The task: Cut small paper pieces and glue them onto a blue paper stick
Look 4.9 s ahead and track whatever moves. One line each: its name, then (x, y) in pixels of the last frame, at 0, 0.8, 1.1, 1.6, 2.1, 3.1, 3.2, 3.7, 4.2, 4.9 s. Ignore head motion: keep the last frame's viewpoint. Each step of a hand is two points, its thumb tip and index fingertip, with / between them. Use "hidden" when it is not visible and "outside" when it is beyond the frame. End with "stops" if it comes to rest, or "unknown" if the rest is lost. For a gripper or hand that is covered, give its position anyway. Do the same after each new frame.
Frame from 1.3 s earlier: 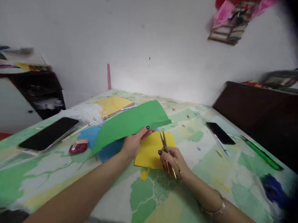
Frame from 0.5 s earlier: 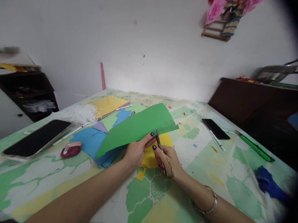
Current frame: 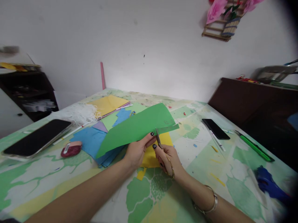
gold-handled scissors: (161, 149) (161, 148) (161, 147) (166, 149) (162, 149) (162, 151) (162, 151) (162, 156) (163, 153) (164, 154)
large green paper sheet: (138, 126) (139, 125) (140, 124) (139, 118) (152, 129) (156, 129) (156, 130) (159, 130) (158, 130) (157, 128)
narrow green paper strip: hidden hidden hidden hidden (147, 143) (149, 146) (149, 147) (152, 148) (154, 148) (153, 146)
left hand: (153, 133)/(152, 131) (154, 133)/(152, 132) (153, 133)/(152, 132) (135, 126)/(133, 123) (146, 131)/(142, 123) (150, 136)/(150, 130) (150, 136)/(150, 130) (151, 138)/(152, 132) (152, 138)/(153, 133) (152, 138)/(154, 134)
right hand: (155, 145)/(159, 158) (155, 145)/(159, 159) (155, 145)/(158, 158) (160, 152)/(159, 160) (157, 148)/(163, 154) (156, 149)/(160, 159) (157, 149)/(160, 160) (156, 149)/(158, 161) (155, 150)/(161, 158) (155, 151)/(166, 156)

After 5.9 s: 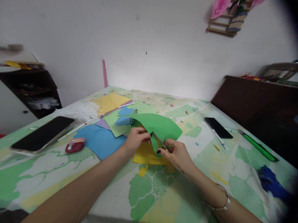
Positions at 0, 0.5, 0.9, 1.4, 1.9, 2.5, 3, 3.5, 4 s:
gold-handled scissors: (166, 150) (171, 142) (169, 143) (168, 144) (174, 140) (168, 147) stops
large green paper sheet: (158, 125) (146, 122) stops
narrow green paper strip: (155, 144) (152, 146) (152, 158) (154, 156) (155, 141) (144, 136) stops
left hand: (152, 136)/(153, 136) (150, 137)/(155, 129) (157, 148)/(160, 134) (159, 143)/(161, 136) (165, 142)/(163, 139) (154, 134)/(150, 133) (154, 132)/(150, 134) (153, 133)/(147, 132) (154, 132)/(148, 131)
right hand: (157, 150)/(169, 153) (163, 141)/(168, 146) (162, 143)/(163, 147) (162, 146)/(164, 147) (167, 139)/(167, 140) (161, 149)/(170, 153) stops

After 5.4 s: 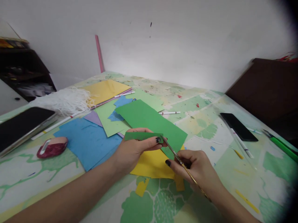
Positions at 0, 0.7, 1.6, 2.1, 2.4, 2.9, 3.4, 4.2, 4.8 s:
narrow green paper strip: (143, 136) (143, 135) (145, 134) (148, 128) (148, 129) (148, 129) (148, 129) (148, 130) (149, 133)
left hand: (160, 137)/(154, 136) (160, 139)/(153, 138) (161, 140)/(159, 142) (160, 137)/(160, 136) (160, 137)/(159, 138) (160, 138)/(160, 135) (160, 138)/(160, 134) (159, 139)/(160, 136) (158, 146)/(161, 143)
right hand: (169, 161)/(188, 171) (170, 164)/(188, 173) (171, 166)/(191, 172) (172, 165)/(189, 172) (172, 165)/(190, 171) (170, 167)/(187, 172) (169, 166)/(187, 171) (170, 166)/(190, 170) (170, 170)/(190, 172)

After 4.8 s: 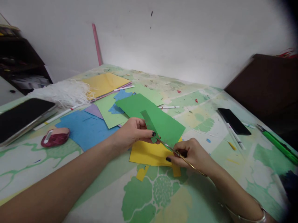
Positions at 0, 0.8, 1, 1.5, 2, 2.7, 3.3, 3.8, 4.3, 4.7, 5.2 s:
narrow green paper strip: (149, 124) (150, 129) (150, 129) (150, 129) (151, 128) (149, 121) (145, 128) (144, 131) stops
left hand: (158, 136)/(161, 134) (155, 141)/(153, 141) (155, 141)/(154, 142) (155, 141)/(151, 141) (155, 140)/(151, 139) (158, 129)/(155, 129) (161, 131)/(155, 131) stops
right hand: (168, 158)/(186, 160) (168, 162)/(184, 163) (168, 162)/(183, 163) (168, 162)/(182, 163) (167, 161)/(183, 162) (169, 162)/(179, 162) (165, 158)/(175, 164) (165, 159)/(177, 164) (164, 157)/(177, 164) (164, 154)/(179, 163) (165, 154)/(182, 163)

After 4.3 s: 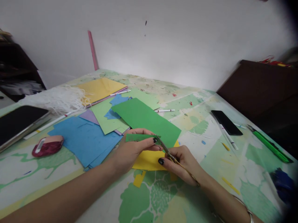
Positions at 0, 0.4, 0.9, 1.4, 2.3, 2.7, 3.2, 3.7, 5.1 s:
gold-handled scissors: (170, 156) (170, 156) (171, 156) (176, 151) (169, 159) stops
left hand: (157, 137)/(152, 135) (156, 137)/(152, 134) (157, 137)/(152, 135) (157, 135)/(152, 136) (156, 131)/(155, 139) (153, 128)/(153, 134) (154, 131)/(154, 138) stops
right hand: (160, 161)/(174, 168) (160, 159)/(176, 166) (161, 158)/(178, 166) (164, 153)/(178, 162) (158, 159)/(168, 169) (158, 158)/(171, 171) (159, 155)/(172, 168) stops

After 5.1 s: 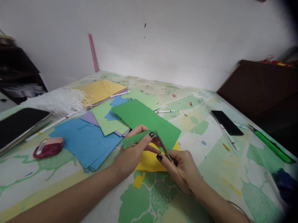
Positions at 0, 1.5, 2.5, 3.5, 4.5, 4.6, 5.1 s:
gold-handled scissors: (169, 159) (170, 162) (170, 162) (177, 151) (176, 156) (174, 155) (180, 153)
narrow green paper strip: (137, 138) (134, 131) (135, 131) (148, 145) (142, 138) (142, 137) (149, 146)
left hand: (154, 133)/(153, 137) (151, 141)/(148, 142) (150, 140)/(148, 141) (165, 148)/(165, 150) (159, 140)/(159, 143) (159, 139)/(158, 143) (165, 149)/(163, 150)
right hand: (159, 156)/(174, 170) (160, 175)/(176, 174) (159, 177)/(177, 174) (164, 154)/(166, 156) (165, 155)/(172, 163) (164, 154)/(172, 164) (167, 152)/(168, 153)

